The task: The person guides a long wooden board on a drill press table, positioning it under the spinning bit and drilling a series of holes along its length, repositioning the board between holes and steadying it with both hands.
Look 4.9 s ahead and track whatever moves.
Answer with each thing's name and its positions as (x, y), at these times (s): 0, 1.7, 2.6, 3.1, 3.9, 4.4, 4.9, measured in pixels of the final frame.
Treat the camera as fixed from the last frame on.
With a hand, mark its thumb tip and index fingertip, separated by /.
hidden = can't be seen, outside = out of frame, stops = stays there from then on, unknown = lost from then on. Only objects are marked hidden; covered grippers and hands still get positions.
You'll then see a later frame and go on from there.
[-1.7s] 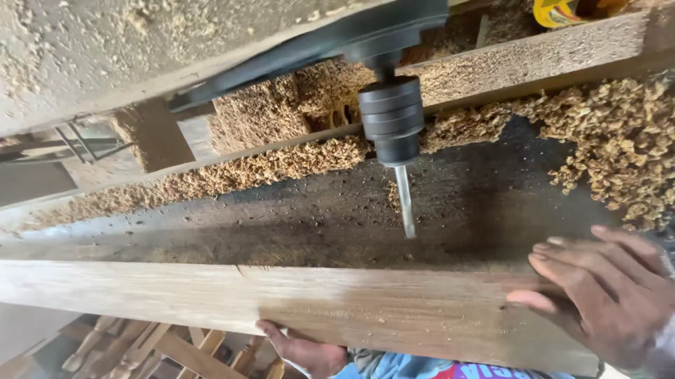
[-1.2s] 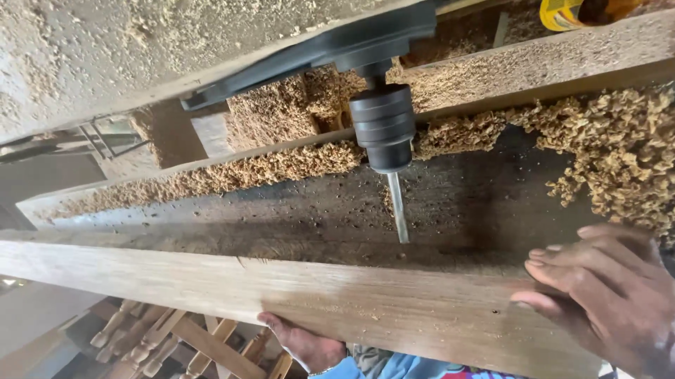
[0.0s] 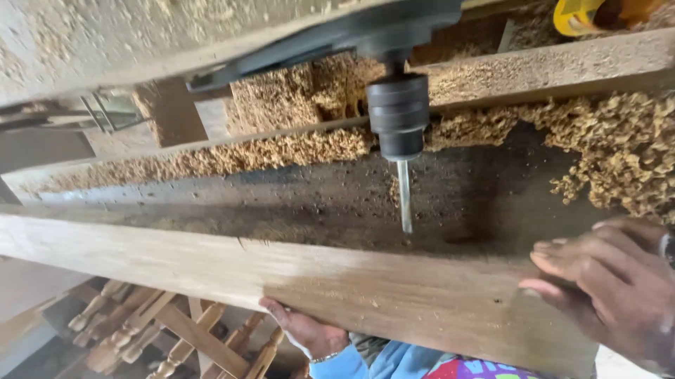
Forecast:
long wooden board: (316, 286) (299, 298) (299, 296) (298, 295) (303, 259) (289, 257) (261, 269)
left hand: (258, 311)/(274, 279) (248, 349)/(258, 326) unknown
right hand: (535, 298)/(543, 265) (539, 295)/(546, 252) unknown

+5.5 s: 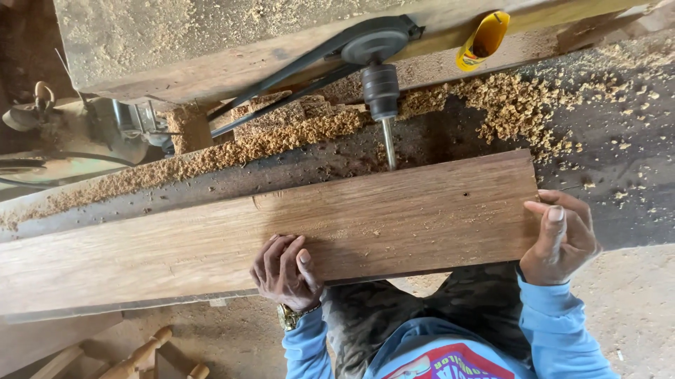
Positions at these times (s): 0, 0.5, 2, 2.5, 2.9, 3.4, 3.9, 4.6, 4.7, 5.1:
long wooden board: (285, 232) (285, 228) (288, 220) (287, 218) (264, 241) (272, 245) (266, 238) (283, 219) (287, 214) (289, 209)
left hand: (302, 248)/(300, 236) (300, 244)/(299, 233) (295, 233)/(295, 225) (292, 234)/(294, 225) (291, 242)/(289, 238) (301, 251)/(299, 248) (297, 241)/(297, 240) (283, 242)/(288, 232) (285, 241)/(289, 230) (289, 233)/(291, 224)
right hand: (559, 211)/(531, 207) (561, 206)/(533, 203) (570, 193)/(539, 196) (572, 186)/(547, 191) (504, 159)/(520, 127) (496, 174)/(503, 156) (548, 222)/(554, 187) (586, 188)/(551, 183) (586, 191)/(550, 185) (584, 181)/(553, 175)

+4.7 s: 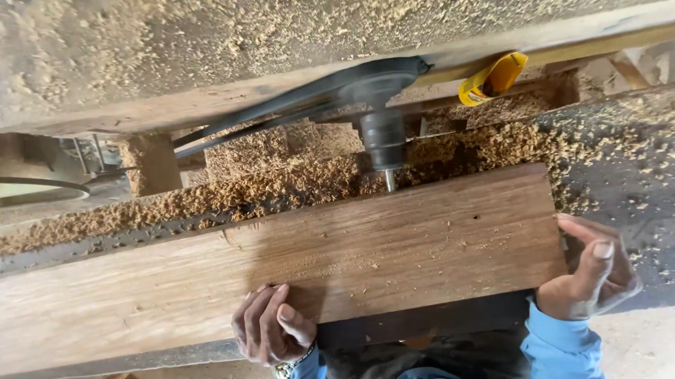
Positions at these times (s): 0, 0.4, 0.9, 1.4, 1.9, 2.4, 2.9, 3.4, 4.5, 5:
long wooden board: (280, 271) (281, 264) (255, 295) (255, 318) (268, 302) (290, 302) (285, 341) (284, 334) (281, 331) (283, 327)
left hand: (278, 304)/(281, 287) (281, 294)/(283, 280) (279, 306)/(280, 297) (283, 311)/(283, 307) (286, 312)/(283, 305) (293, 339)/(279, 320) outside outside outside/(237, 371) outside/(237, 372)
right hand: (602, 252)/(558, 236) (599, 240)/(560, 226) (527, 193)/(534, 160) (496, 201)/(497, 182) (499, 221)/(503, 205) (491, 257)/(499, 231) (493, 275)/(498, 252) (484, 267)/(491, 246) (481, 269)/(485, 243) (478, 261)/(483, 237)

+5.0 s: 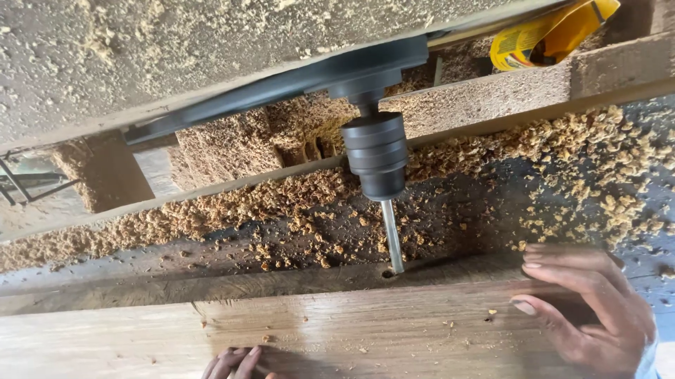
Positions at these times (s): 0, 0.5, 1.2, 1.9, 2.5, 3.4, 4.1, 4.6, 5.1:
long wooden board: (287, 337) (287, 336) (268, 338) (243, 343) stops
left hand: (274, 369)/(255, 349) (273, 367)/(256, 347) (258, 374)/(251, 346) (247, 364)/(251, 338) (244, 360)/(250, 338) (242, 360)/(248, 337) stops
right hand: (519, 302)/(532, 271) (521, 301)/(534, 273) (564, 296)/(572, 264) outside/(593, 322) outside/(600, 326) outside/(607, 324) outside/(616, 316) outside/(625, 319) outside/(626, 317)

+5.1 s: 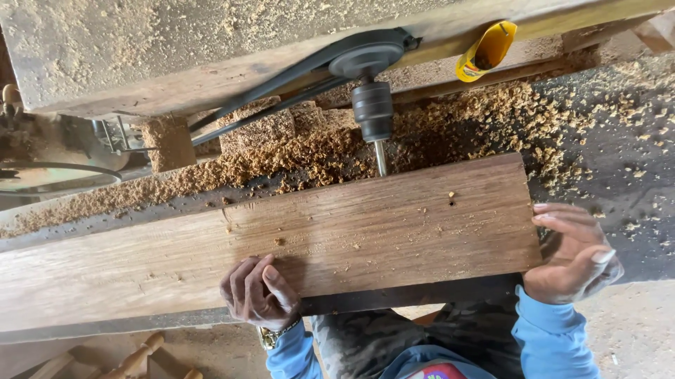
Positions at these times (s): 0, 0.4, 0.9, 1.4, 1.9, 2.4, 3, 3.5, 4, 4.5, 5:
long wooden board: (270, 247) (269, 246) (269, 246) (267, 244) (256, 251) (248, 264) (247, 270) (244, 251) (263, 238) (266, 232) (255, 231)
left hand: (263, 268)/(270, 259) (263, 265)/(270, 257) (263, 263)/(269, 255) (261, 264)/(268, 256) (256, 267)/(266, 258) (267, 264)/(268, 261) (269, 267)/(273, 265) (260, 260)/(267, 252) (254, 263)/(265, 254) (252, 260)/(261, 251) (256, 260)/(263, 247)
right hand: (605, 250)/(547, 231) (609, 247)/(551, 228) (613, 245)/(554, 226) (615, 247)/(561, 223) (570, 203)/(549, 189) (486, 169)/(497, 151) (549, 243)/(546, 212) (585, 229)/(538, 212) (583, 238)/(539, 224) (595, 232)/(543, 221) (586, 194)/(545, 190)

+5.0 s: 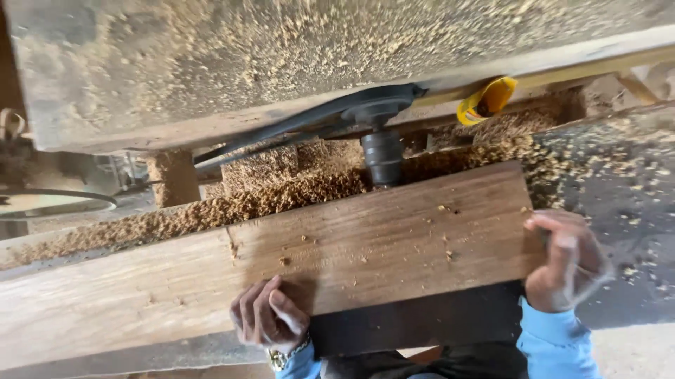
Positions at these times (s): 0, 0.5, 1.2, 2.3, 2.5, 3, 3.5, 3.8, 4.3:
long wooden board: (270, 267) (255, 306) (273, 291) (298, 290) (297, 291) (294, 298) (293, 293) (295, 290) (288, 295)
left hand: (269, 296)/(275, 282) (275, 306)/(279, 304) (313, 303)/(299, 292) (348, 339)/(341, 295) (351, 347)/(342, 297) (342, 332)/(342, 296) (352, 343)/(343, 291) (354, 347)/(342, 291) (357, 343)/(343, 285)
right hand: (577, 236)/(540, 230) (472, 205)/(473, 182) (475, 235)/(484, 208) (485, 277)/(485, 253) (485, 277)/(486, 255) (487, 275)/(488, 254) (487, 264)/(487, 247) (489, 261)/(488, 243) (523, 271)/(535, 238)

